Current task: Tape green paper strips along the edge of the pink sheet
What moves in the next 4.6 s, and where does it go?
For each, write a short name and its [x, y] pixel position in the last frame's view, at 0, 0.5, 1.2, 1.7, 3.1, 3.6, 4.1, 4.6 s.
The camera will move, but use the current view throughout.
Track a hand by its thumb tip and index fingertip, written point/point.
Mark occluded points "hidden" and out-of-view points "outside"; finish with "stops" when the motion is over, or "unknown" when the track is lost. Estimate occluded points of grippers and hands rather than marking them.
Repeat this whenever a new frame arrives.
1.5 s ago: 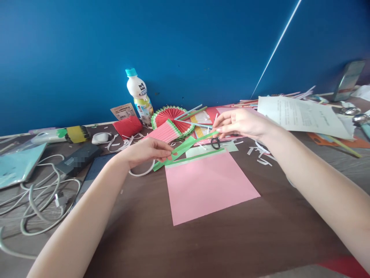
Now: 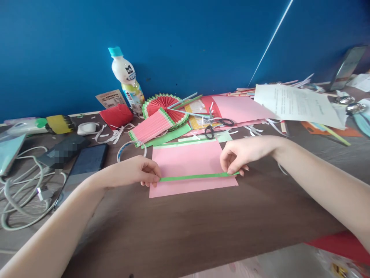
narrow green paper strip: [195, 177] [195, 184] [196, 189] stops
left hand: [158, 182]/[158, 185] [161, 186]/[157, 191] [161, 192]/[155, 197] stops
right hand: [230, 176]/[231, 175] [229, 185]/[235, 181] [229, 186]/[235, 184] stops

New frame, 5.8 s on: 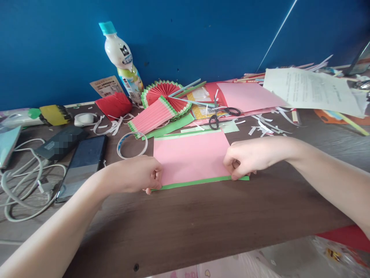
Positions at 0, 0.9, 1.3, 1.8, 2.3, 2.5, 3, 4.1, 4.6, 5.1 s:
left hand: [158, 185]/[152, 191] [155, 185]/[150, 190] [155, 184]/[149, 188] [148, 186]/[143, 189] [180, 178]/[179, 181] [180, 181]/[181, 184] [172, 185]/[173, 188] [167, 184]/[173, 187] stops

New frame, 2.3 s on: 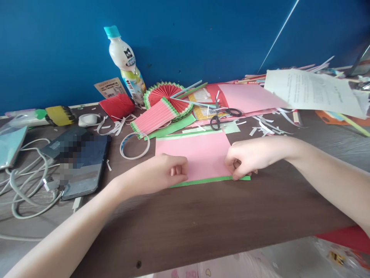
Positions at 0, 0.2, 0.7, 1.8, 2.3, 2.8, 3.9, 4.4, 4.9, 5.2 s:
left hand: [182, 177]/[181, 180] [182, 180]/[183, 184] [174, 184]/[175, 187] [169, 183]/[175, 186] [167, 184]/[176, 187] [168, 184]/[176, 187] [153, 180]/[168, 184] [172, 183]/[178, 190] [174, 186]/[189, 187] [173, 186]/[186, 188]

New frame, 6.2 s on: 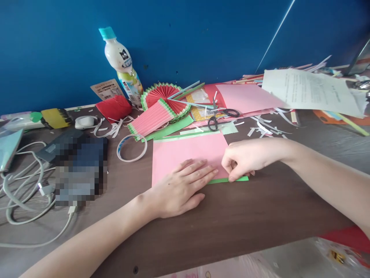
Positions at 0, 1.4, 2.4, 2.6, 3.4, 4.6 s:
narrow green paper strip: [210, 181] [224, 180] [225, 180] [225, 180] [194, 183] [194, 183]
left hand: [204, 198]/[218, 176] [204, 202]/[221, 181] [203, 202]/[221, 181] [203, 202]/[221, 180] [203, 198]/[219, 177] [168, 148]/[178, 147]
right hand: [233, 181]/[242, 178] [233, 179]/[245, 177] [232, 180]/[246, 173] [234, 180]/[249, 173] [240, 172]/[252, 168] [207, 118]/[203, 120]

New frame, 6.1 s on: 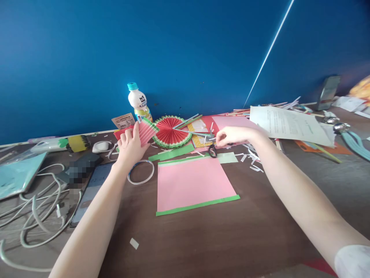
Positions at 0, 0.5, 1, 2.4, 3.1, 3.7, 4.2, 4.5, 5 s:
pleated pink paper with green ends: [144, 133] [126, 151] stops
wide pale green paper strip: [222, 158] [224, 158] [226, 145] [171, 143] [170, 143] [162, 140] [152, 134] stops
black-handled scissors: [212, 143] [212, 143] [212, 143] [212, 141] [221, 112] [205, 126] [196, 152] [193, 157] [192, 155]
left hand: [149, 144]/[137, 123] [174, 153]/[175, 144] [189, 174]/[196, 164] [170, 144]/[171, 144] [170, 142]/[173, 140] [164, 139]/[164, 139] [155, 138]/[149, 135] [154, 138]/[147, 131] [156, 139]/[150, 130]
right hand: [219, 146]/[220, 147] [221, 160]/[224, 155] [232, 132]/[227, 133] [227, 146]/[218, 141] [240, 115]/[230, 108] [210, 127]/[202, 130] [193, 161]/[193, 159] [191, 167]/[191, 165] [190, 162]/[191, 162]

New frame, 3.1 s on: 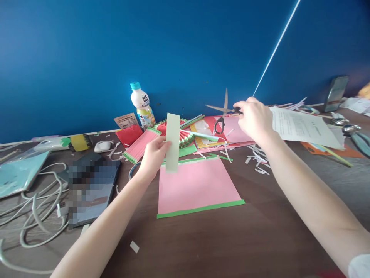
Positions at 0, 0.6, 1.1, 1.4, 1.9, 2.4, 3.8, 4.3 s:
wide pale green paper strip: [173, 143] [165, 139] [154, 133] [152, 134] [155, 135] [158, 136] stops
black-handled scissors: [225, 112] [208, 126] [199, 153] [195, 157] [194, 155] stops
left hand: [173, 142]/[175, 140] [166, 139]/[166, 139] [157, 138]/[152, 134] [156, 137]/[149, 131] [158, 138]/[152, 129] stops
right hand: [244, 115]/[235, 108] [214, 127]/[206, 130] [195, 161]/[196, 160] [194, 168]/[194, 166] [193, 163]/[194, 163] [193, 164]/[195, 164] [191, 166]/[199, 162] [191, 168]/[200, 162]

